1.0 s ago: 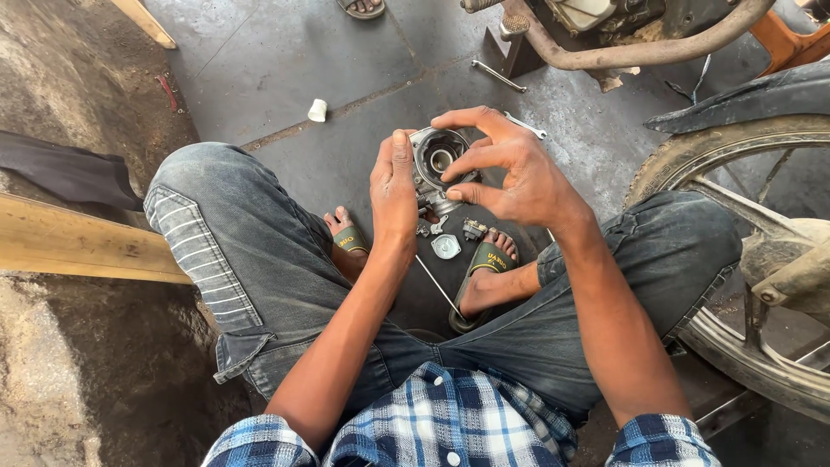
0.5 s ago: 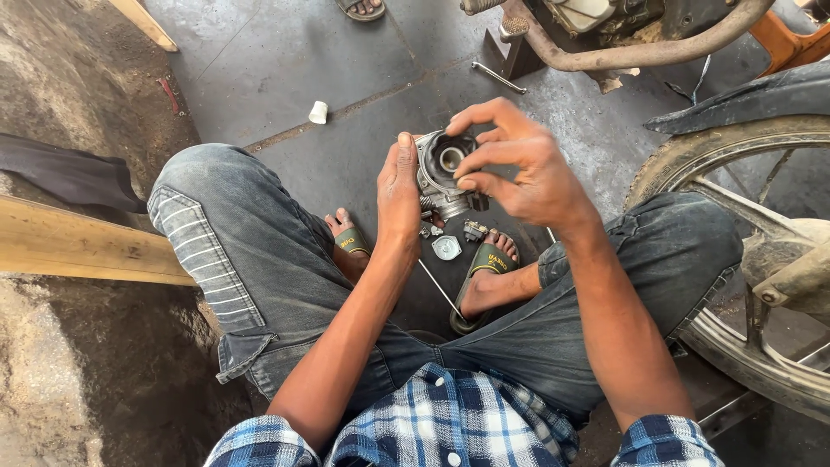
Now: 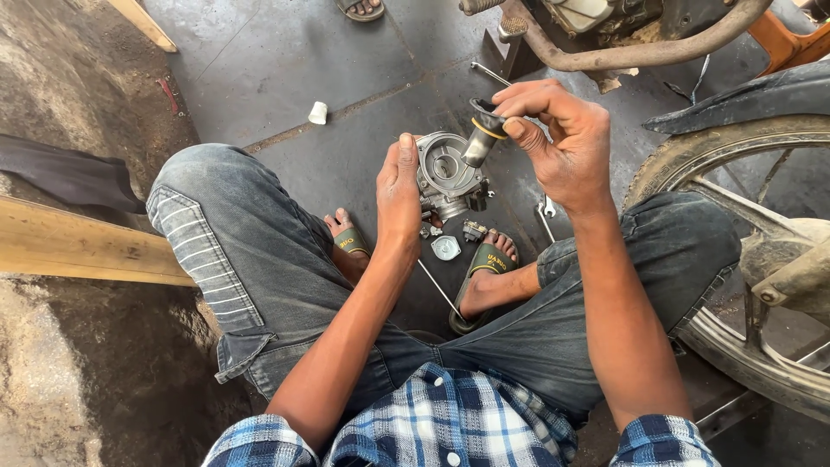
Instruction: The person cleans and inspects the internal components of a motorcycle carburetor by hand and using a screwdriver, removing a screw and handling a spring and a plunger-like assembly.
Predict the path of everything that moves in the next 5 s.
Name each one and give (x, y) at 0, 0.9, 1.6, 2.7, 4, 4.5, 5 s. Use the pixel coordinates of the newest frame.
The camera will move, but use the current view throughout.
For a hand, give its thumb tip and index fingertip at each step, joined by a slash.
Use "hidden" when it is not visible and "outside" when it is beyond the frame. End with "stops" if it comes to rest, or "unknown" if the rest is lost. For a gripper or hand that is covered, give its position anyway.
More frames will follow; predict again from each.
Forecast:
silver metal carburetor body: (449, 173) (452, 171) (446, 175) (425, 169) (416, 129) stops
plunger slide with black rubber diaphragm: (484, 131) (503, 117) (455, 145) (434, 150) (467, 128) (476, 129) (487, 133)
left hand: (403, 137)/(432, 147) (407, 138)/(433, 138) (404, 139)/(429, 138) (392, 142)/(404, 136) (414, 149)/(367, 102) (418, 151)/(386, 91) (406, 160)/(386, 89)
right hand: (505, 127)/(502, 116) (496, 130)/(514, 97) (459, 164)/(458, 145) (446, 166)/(437, 160) (461, 159)/(481, 145) (468, 165)/(492, 150) (480, 164)/(507, 142)

